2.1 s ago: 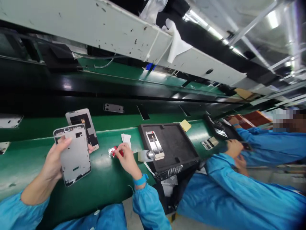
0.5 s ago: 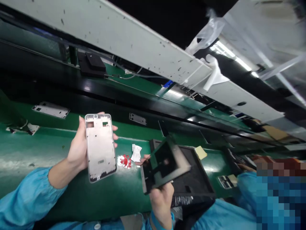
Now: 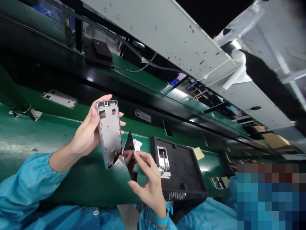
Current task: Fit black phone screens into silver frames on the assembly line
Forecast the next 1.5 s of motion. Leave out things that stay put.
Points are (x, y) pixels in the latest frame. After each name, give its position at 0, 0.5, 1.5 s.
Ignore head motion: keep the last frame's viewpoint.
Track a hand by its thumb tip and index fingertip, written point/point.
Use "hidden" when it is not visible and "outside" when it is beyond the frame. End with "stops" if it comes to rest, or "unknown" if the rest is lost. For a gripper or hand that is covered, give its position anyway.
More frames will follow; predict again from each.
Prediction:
silver phone frame: (110, 134) (119, 146) (113, 170)
black phone screen: (130, 155) (124, 145) (113, 171)
left hand: (98, 104)/(110, 97) (123, 132)/(125, 118) (123, 139)/(131, 144)
right hand: (128, 181)/(133, 152) (115, 171)/(127, 139) (139, 147)/(117, 153)

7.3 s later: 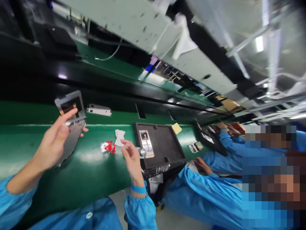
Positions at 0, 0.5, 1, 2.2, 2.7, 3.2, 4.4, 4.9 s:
silver phone frame: (71, 141) (93, 148) (112, 154) (87, 156) (91, 136) (95, 142) (94, 149) (92, 177)
black phone screen: (71, 107) (106, 123) (132, 134) hidden (119, 156) (114, 147) (98, 146) (93, 178)
right hand: (121, 146)/(122, 150) (109, 144)/(111, 144) (136, 147)/(126, 146) unknown

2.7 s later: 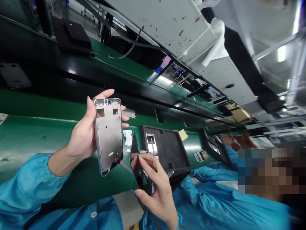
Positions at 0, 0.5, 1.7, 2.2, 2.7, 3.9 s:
silver phone frame: (109, 135) (119, 145) (110, 149) (110, 178) (116, 174) (109, 129)
black phone screen: (135, 160) (131, 149) (114, 146) (110, 179) (116, 176) (109, 129)
left hand: (92, 95)/(114, 92) (116, 122)/(123, 112) (114, 128)/(118, 117) (111, 138)/(129, 146) (120, 145)/(131, 150) (79, 100)/(110, 103)
right hand: (135, 189)/(137, 157) (125, 184)/(132, 145) (102, 168)/(114, 144) (133, 152)/(107, 151) (130, 150)/(124, 165) (102, 168)/(100, 167)

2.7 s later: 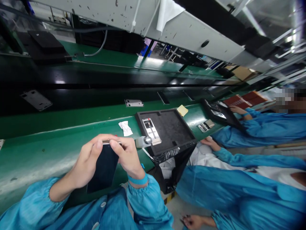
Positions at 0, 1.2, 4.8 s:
silver phone frame: (103, 166) (91, 128) hidden
black phone screen: (104, 167) (101, 128) hidden
silver phone frame: (134, 103) (134, 103) outside
left hand: (101, 139)/(116, 140) (52, 109)/(83, 103) (37, 185)/(70, 147)
right hand: (111, 141)/(115, 156) (92, 165)/(96, 165) (88, 155)/(82, 140)

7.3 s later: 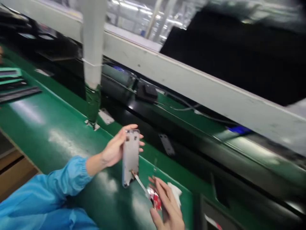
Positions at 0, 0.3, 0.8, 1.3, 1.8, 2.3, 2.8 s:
silver phone frame: (131, 157) (138, 155) (148, 165) (146, 164) (141, 172) (145, 194) (145, 160)
black phone screen: hidden (154, 181) (151, 170) (151, 163) (141, 173) (145, 195) (145, 160)
left hand: (128, 131)/(137, 128) (135, 127)/(143, 126) (149, 146)/(151, 139) (156, 153)/(155, 144) (149, 142)/(156, 153) (159, 168)/(159, 171) (152, 131)/(151, 130)

